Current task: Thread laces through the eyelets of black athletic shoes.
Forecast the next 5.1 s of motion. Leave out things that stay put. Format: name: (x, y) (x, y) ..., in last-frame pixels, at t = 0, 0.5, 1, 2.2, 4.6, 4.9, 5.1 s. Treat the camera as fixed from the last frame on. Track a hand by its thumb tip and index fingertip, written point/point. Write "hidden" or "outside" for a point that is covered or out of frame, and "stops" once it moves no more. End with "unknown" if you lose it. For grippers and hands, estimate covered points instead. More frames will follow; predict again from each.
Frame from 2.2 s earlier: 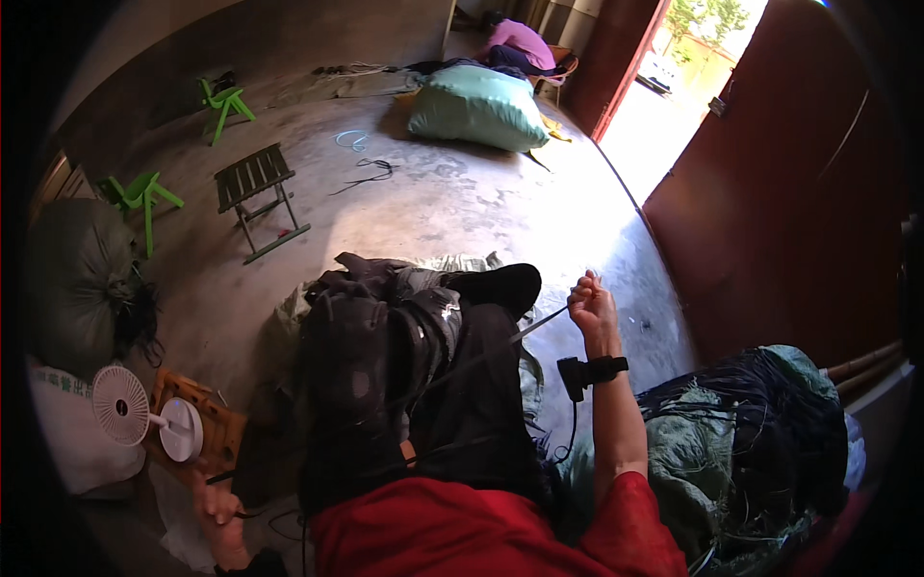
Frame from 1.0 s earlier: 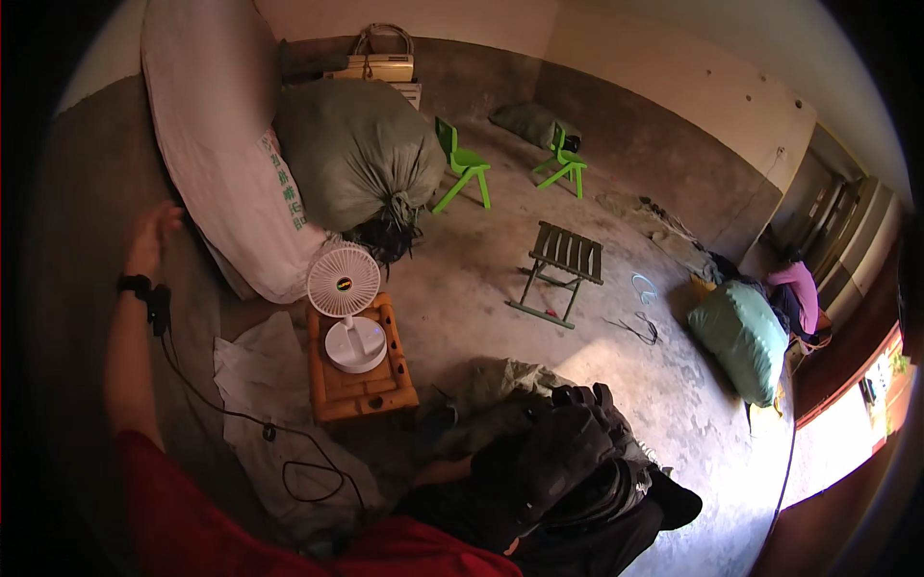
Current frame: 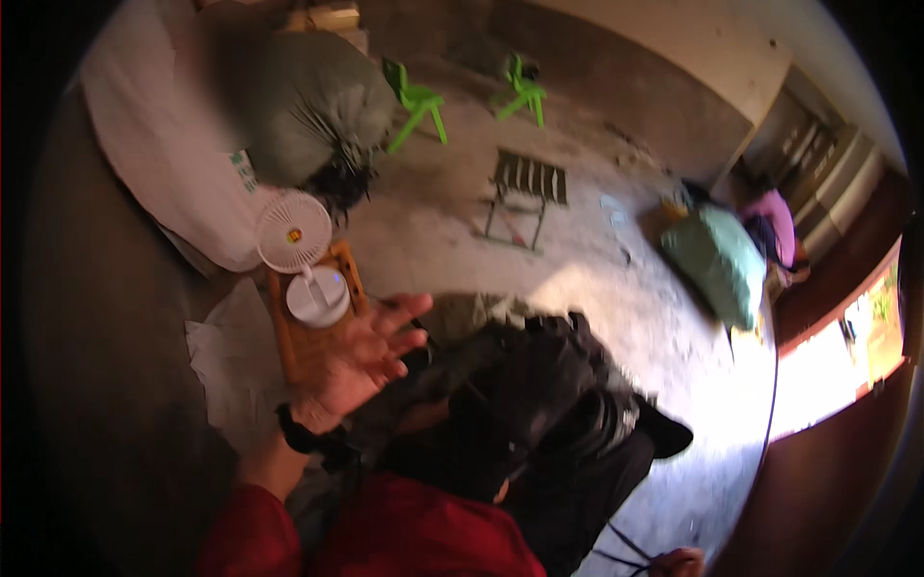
black athletic shoe upper: (531, 387) (531, 387) (549, 393) (548, 395) (543, 397) (543, 397) (551, 395)
black shoelace: (624, 548) (536, 455) (553, 406) (557, 408) (600, 423) (584, 425) (604, 451)
left hand: (384, 336)/(408, 299) (507, 383)/(511, 383) (543, 405)/(544, 392) (547, 409)/(550, 401) (237, 179)/(249, 170) (504, 372)/(507, 369) (538, 385)/(544, 376)
right hand: (681, 560)/(664, 564) (564, 449)/(565, 436) (561, 419)/(564, 419) (560, 404)/(557, 418) (766, 519)/(769, 506) (628, 452)/(625, 438) (572, 433)/(572, 426)

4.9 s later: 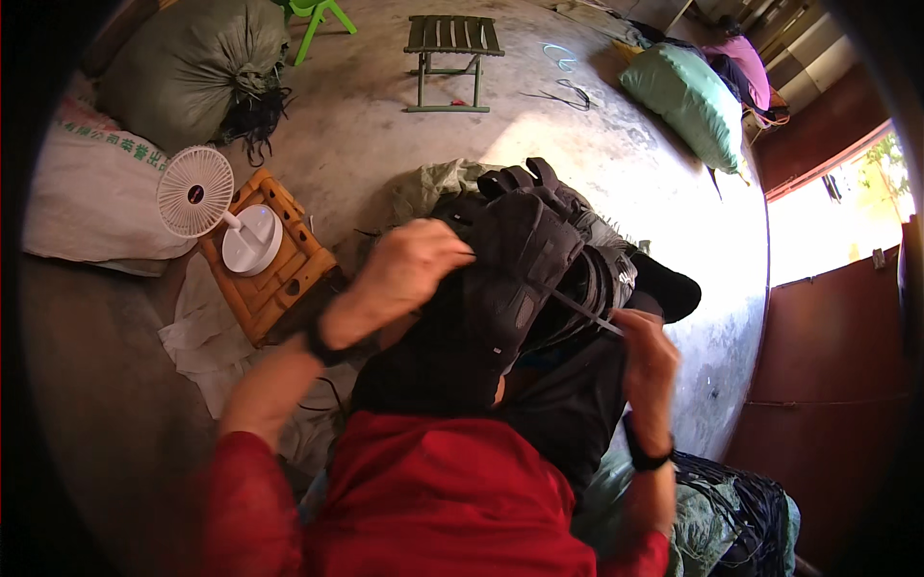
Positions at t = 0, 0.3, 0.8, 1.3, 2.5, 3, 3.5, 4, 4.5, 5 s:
black athletic shoe upper: (517, 277) (530, 274) (527, 269) (531, 274) (525, 273) (526, 270) (530, 270) (537, 269) (533, 275) (527, 262)
black shoelace: (577, 306) (609, 330) (572, 314) (546, 300) (540, 294) (561, 277) (563, 290) (571, 298) (561, 294) (606, 338)
left hand: (463, 258)/(466, 254) (512, 263)/(516, 251) (510, 279)/(510, 269) (510, 279)/(511, 270) (504, 276)/(503, 275) (519, 284)/(512, 276) (532, 301)/(525, 294) (534, 297)/(534, 291) (531, 301)/(529, 300) (515, 296)/(515, 299)
right hand: (638, 331)/(631, 315) (566, 313)/(565, 304) (554, 326)/(555, 328) (561, 309)/(561, 313) (553, 301)/(556, 303) (557, 308)/(561, 296) (554, 331)/(555, 310) (559, 318)/(560, 313) (562, 300)/(560, 301) (580, 286)/(581, 281)

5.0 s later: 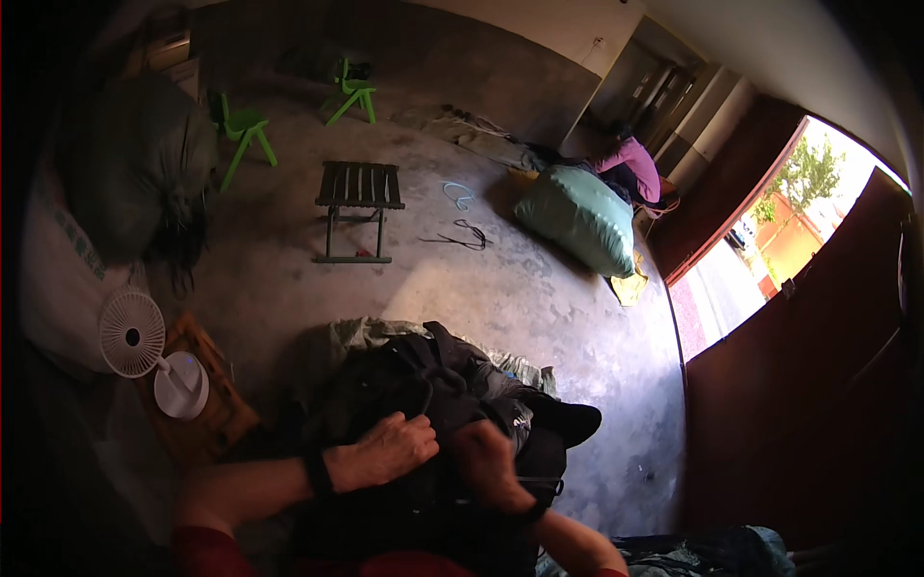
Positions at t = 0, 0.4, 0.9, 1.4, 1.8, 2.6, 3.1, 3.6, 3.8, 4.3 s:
black athletic shoe upper: (422, 426) (409, 434) (426, 435) (423, 436) (418, 437) (423, 439) (426, 441) (426, 440) (426, 440) (439, 433)
black shoelace: (505, 473) (607, 449) (427, 487) (443, 443) (446, 417) (439, 445) (486, 434) (439, 412) (442, 421) (592, 459)
left hand: (416, 454)/(416, 457) (418, 452)/(427, 438) (408, 438)/(411, 435) (437, 412)/(433, 409) (440, 420)/(442, 414) (425, 439)/(431, 436) (451, 414)/(441, 404) (436, 416)/(432, 409) (433, 426)/(435, 405) (437, 469)/(438, 411)
right hand: (474, 435)/(474, 431) (719, 431)/(713, 427) (437, 494)/(429, 486) (450, 458)/(446, 448) (442, 424)/(429, 431) (428, 466)/(434, 452) (483, 434)/(471, 434) (447, 417)/(434, 413) (437, 429)/(430, 432) (760, 430)/(764, 419)

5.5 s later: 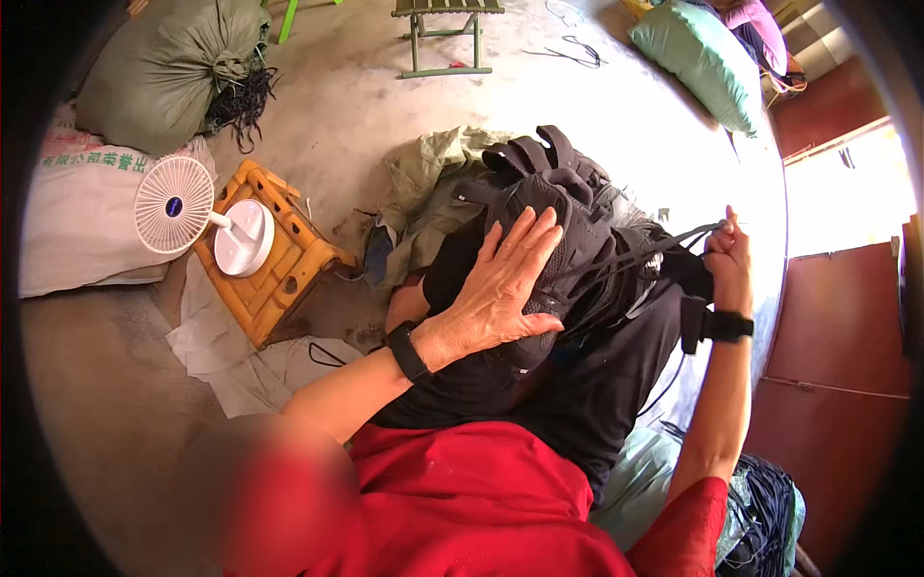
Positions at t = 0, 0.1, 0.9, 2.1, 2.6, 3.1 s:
black shoelace: (642, 252) (655, 248) (606, 277) (559, 292) (589, 280) (588, 275)
right hand: (727, 215)/(721, 202) (771, 203)/(757, 189) (673, 288)/(664, 279) (550, 302)/(561, 298) (600, 295)/(611, 293) (620, 272)/(610, 271)

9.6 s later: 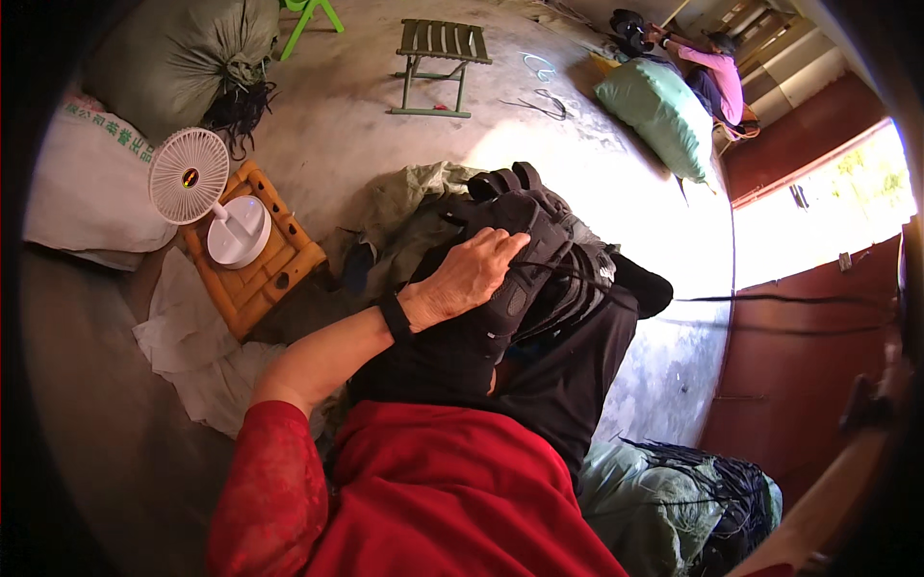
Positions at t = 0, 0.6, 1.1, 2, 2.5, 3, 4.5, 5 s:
black athletic shoe upper: (511, 274) (520, 255) (517, 252) (511, 248) (515, 255) (510, 255) (509, 279) (507, 278)
black shoelace: (679, 303) (534, 260) (523, 260) (515, 268) (520, 265) (523, 263) hidden hidden
left hand: (501, 266)/(528, 236) (502, 274)/(530, 249) (503, 279)/(513, 259) (503, 286)/(498, 270) (511, 273)/(514, 265) (508, 272)/(502, 269) (543, 229)/(545, 221) (552, 285)/(548, 256)
right hand: (894, 331)/(891, 327) (536, 281)/(528, 269) (535, 277)/(532, 262) (522, 277)/(519, 265) (530, 275)/(527, 265) (532, 268)/(531, 266) unknown

